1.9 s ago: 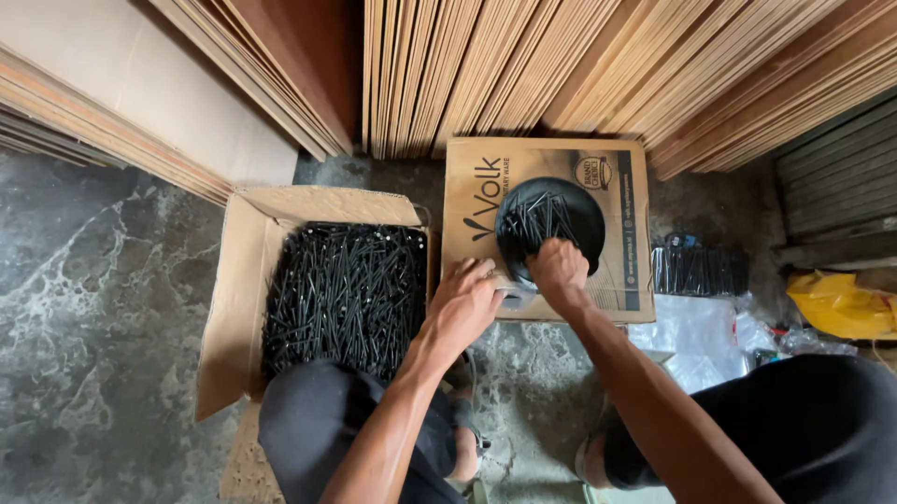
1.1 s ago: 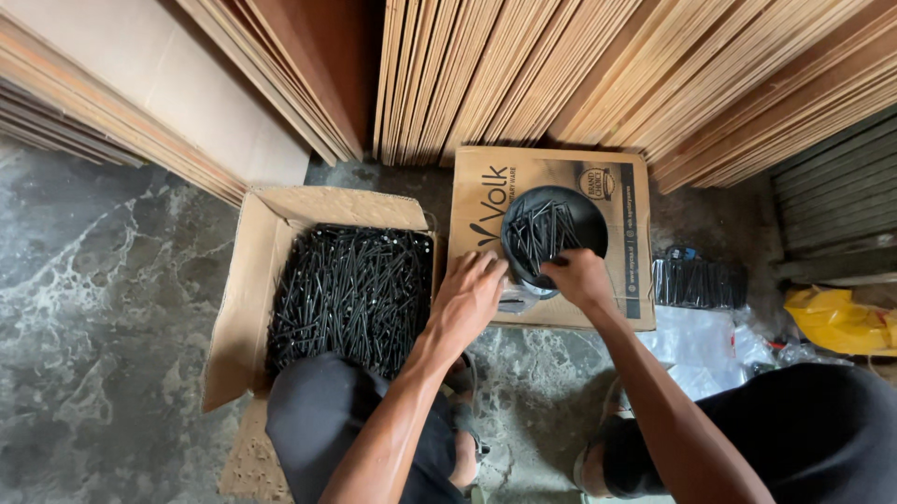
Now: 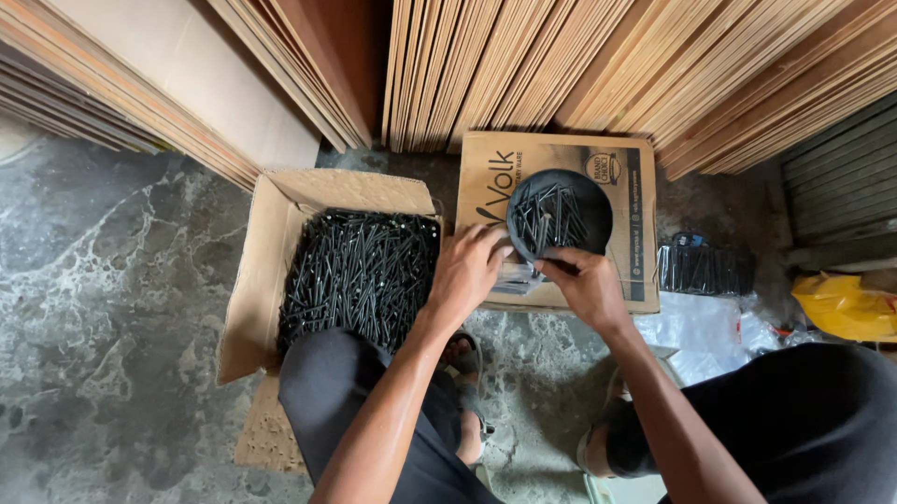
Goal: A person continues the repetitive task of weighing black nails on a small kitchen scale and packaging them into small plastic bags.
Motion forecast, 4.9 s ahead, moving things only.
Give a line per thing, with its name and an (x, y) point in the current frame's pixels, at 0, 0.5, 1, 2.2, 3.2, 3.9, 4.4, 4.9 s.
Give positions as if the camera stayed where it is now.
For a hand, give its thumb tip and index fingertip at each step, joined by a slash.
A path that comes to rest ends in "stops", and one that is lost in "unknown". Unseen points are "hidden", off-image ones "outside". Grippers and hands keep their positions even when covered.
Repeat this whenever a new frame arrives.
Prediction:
small bunch of black nails: (537, 262) (509, 278) (503, 278) hidden hidden hidden hidden hidden
small bunch of black nails: hidden hidden hidden hidden (528, 279) (529, 281) (532, 267) (510, 278)
left hand: (511, 252)/(509, 242) (478, 276)/(475, 274) (479, 272)/(482, 260) (499, 270)/(501, 250) (534, 260)/(530, 254) (533, 259)/(531, 253) (515, 256)/(509, 247) (488, 272)/(481, 269)
right hand: (537, 266)/(539, 256) (523, 287)/(518, 278) (527, 291)/(526, 288) (550, 228)/(565, 233) (527, 293)/(529, 284) (524, 289)/(526, 279) (537, 274)/(537, 264) (520, 293)/(520, 285)

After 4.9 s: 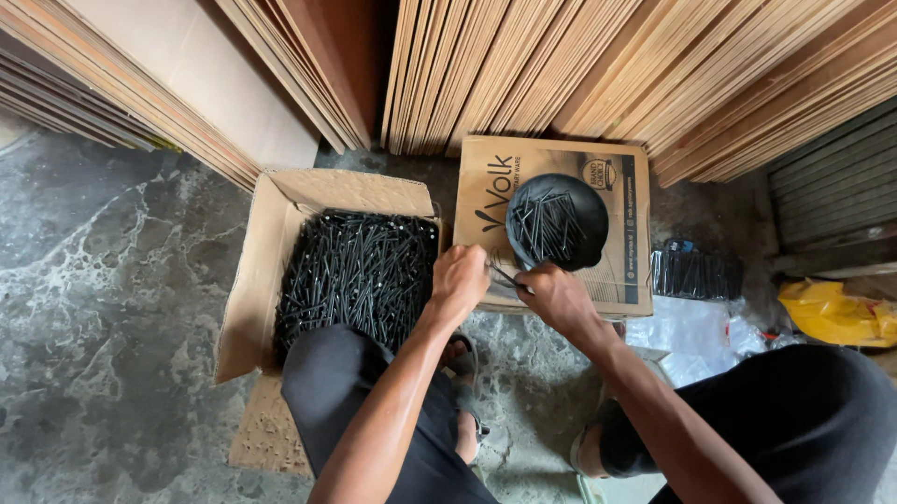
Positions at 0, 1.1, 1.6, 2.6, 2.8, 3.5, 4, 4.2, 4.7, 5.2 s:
small clear plastic bag of nails: (503, 284) (509, 282) (506, 286) (509, 287) (510, 285) (519, 281) (515, 287) (512, 287) (523, 290) (516, 288)
small bunch of black nails: hidden hidden hidden hidden hidden (553, 239) (526, 277) (536, 274) (541, 286) (528, 279)
left hand: (487, 273)/(481, 269) (486, 271)/(495, 244) (480, 290)/(478, 282) (484, 301)/(474, 287) (484, 300)/(475, 286) (522, 266)/(516, 267) (534, 265)/(531, 257) (536, 266)/(534, 255) (528, 285)/(540, 286) (539, 260)/(532, 249)
right hand: (519, 294)/(518, 286) (534, 289)/(527, 292) (531, 296)/(532, 302) (536, 245)/(547, 247) (537, 244)/(548, 253) (555, 260)/(552, 257) (524, 292)/(520, 285) (529, 285)/(526, 286) (542, 277)/(534, 277) (527, 288)/(521, 282)

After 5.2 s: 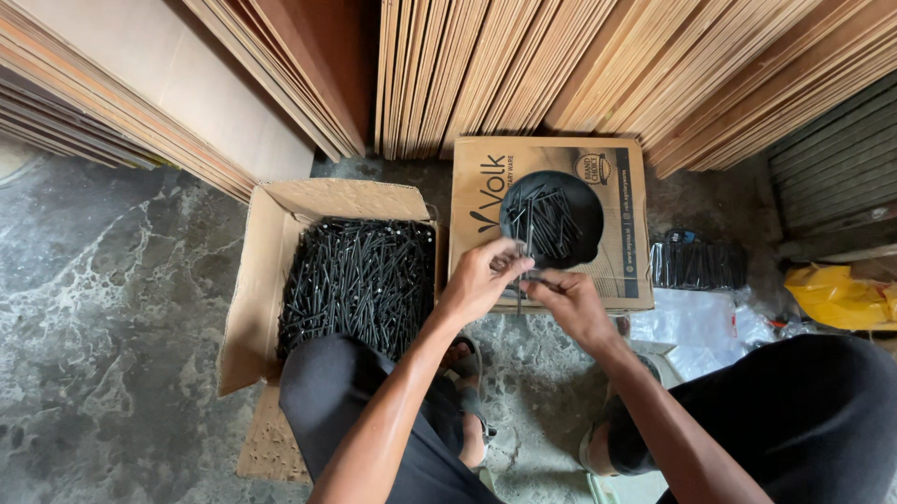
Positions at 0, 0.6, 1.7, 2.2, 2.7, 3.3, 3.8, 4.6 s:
small bunch of black nails: (521, 279) (514, 279) (500, 281) hidden hidden hidden hidden hidden
left hand: (531, 259)/(525, 248) (533, 262)/(524, 252) (474, 279)/(480, 271) (477, 276)/(482, 250) (490, 279)/(499, 256) (492, 274)/(497, 267) (529, 262)/(521, 256) (475, 277)/(471, 279)
right hand: (520, 288)/(514, 283) (517, 297)/(516, 286) (523, 296)/(534, 295) (528, 286)/(516, 286) (535, 273)/(528, 269) (526, 232)/(542, 234) (523, 283)/(520, 271) (536, 284)/(531, 278)

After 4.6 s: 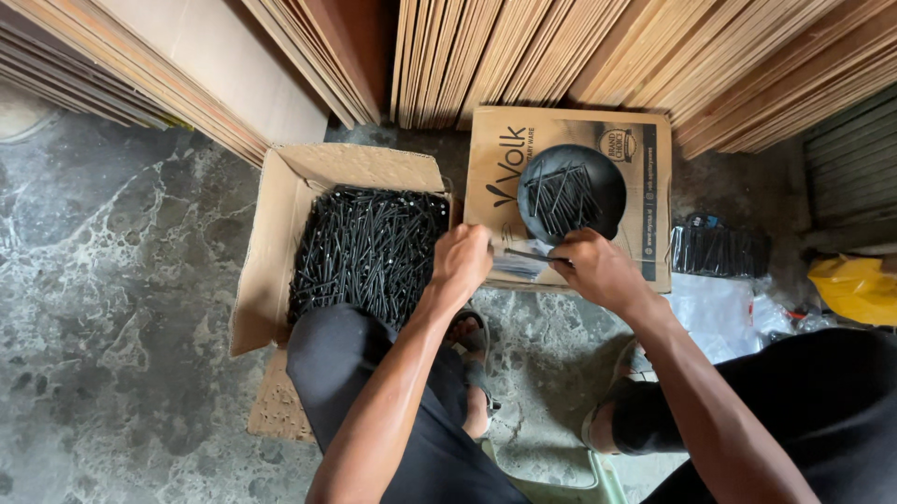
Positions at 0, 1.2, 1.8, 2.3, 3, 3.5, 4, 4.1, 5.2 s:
small clear plastic bag of nails: (519, 263) (523, 257) (527, 250) (534, 252) (529, 253) (531, 255) (525, 257) (523, 256) (515, 257)
small bunch of black nails: hidden hidden hidden hidden (590, 232) (552, 253) (542, 249) (551, 238) (519, 243)
left hand: (490, 250)/(485, 253) (493, 253)/(490, 242) (495, 243)/(501, 235) (508, 244)/(517, 242) (505, 237)/(514, 232) (535, 223)/(526, 230) (538, 226)/(533, 226) (518, 229)/(513, 224) (486, 235)/(497, 227)
right hand: (553, 260)/(548, 254) (555, 239)/(557, 236) (558, 215)/(575, 215) (581, 221)/(589, 224) (584, 225)/(581, 231) (554, 258)/(552, 268) (536, 256)/(535, 247) (545, 243)/(547, 231) (540, 254)/(534, 248)

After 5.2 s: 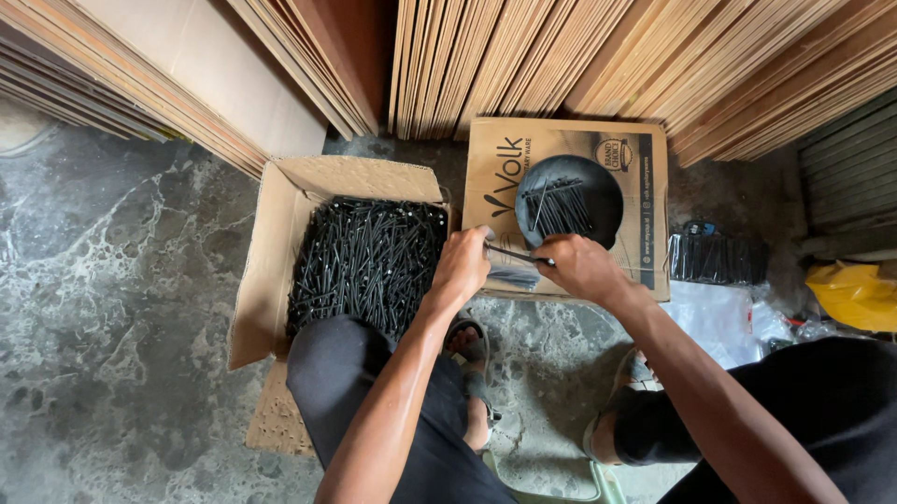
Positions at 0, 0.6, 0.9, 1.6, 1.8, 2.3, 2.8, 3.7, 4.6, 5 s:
small clear plastic bag of nails: (513, 269) (509, 268) (513, 266) (514, 266) (516, 265) (512, 266) (518, 262) (527, 258) (517, 265) (520, 262)
left hand: (484, 247)/(495, 238) (488, 250)/(496, 244) (494, 254)/(495, 252) (497, 253)/(500, 251) (493, 255)/(502, 253) (484, 262)/(485, 263) (491, 270)/(496, 263) (513, 267)/(517, 255) (484, 276)/(490, 258) (497, 270)/(496, 261)
right hand: (538, 265)/(533, 259) (525, 270)/(530, 269) (529, 277)/(537, 274) (511, 274)/(536, 292) (524, 285)/(543, 291) (545, 270)/(527, 267) (541, 269)/(527, 262) (560, 237)/(566, 239) (551, 235)/(551, 226) (548, 227)/(541, 217)

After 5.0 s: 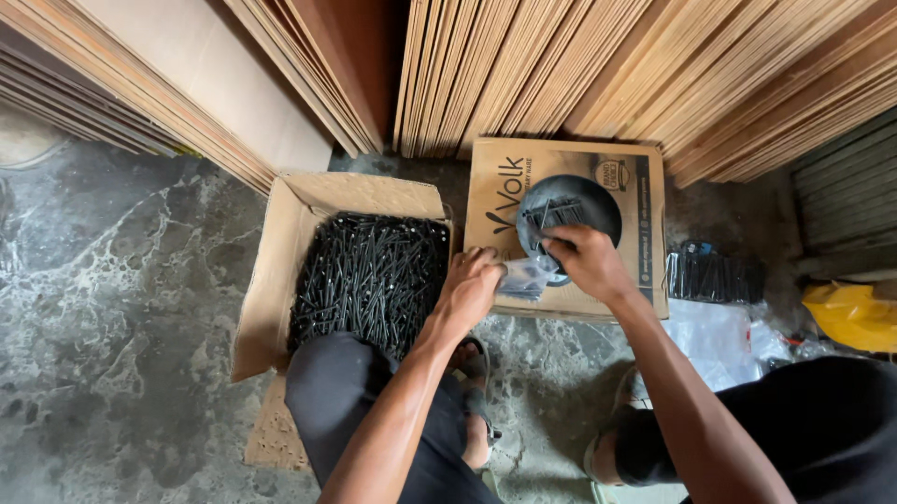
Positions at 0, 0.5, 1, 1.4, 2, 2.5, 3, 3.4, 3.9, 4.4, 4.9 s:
small bunch of black nails: (542, 238) (532, 259) (522, 273) (515, 274) (516, 272) (511, 277) hidden hidden hidden hidden hidden
left hand: (500, 286)/(500, 278) (494, 281)/(494, 279) (496, 274)/(495, 269) (494, 270)/(492, 277) (483, 274)/(486, 282) (484, 275)/(487, 273) (482, 276)/(494, 269) (484, 281)/(496, 273) (485, 284)/(497, 272) (487, 290)/(502, 264) (509, 290)/(518, 268)
right hand: (551, 245)/(544, 235) (531, 264)/(528, 255) (535, 280)/(526, 272) (534, 282)/(524, 278) (536, 283)/(534, 285) (534, 285)/(537, 290) (536, 285)/(544, 290) (539, 288)/(542, 294) (537, 289)/(540, 294) (557, 281)/(556, 271) (550, 258)/(566, 258)

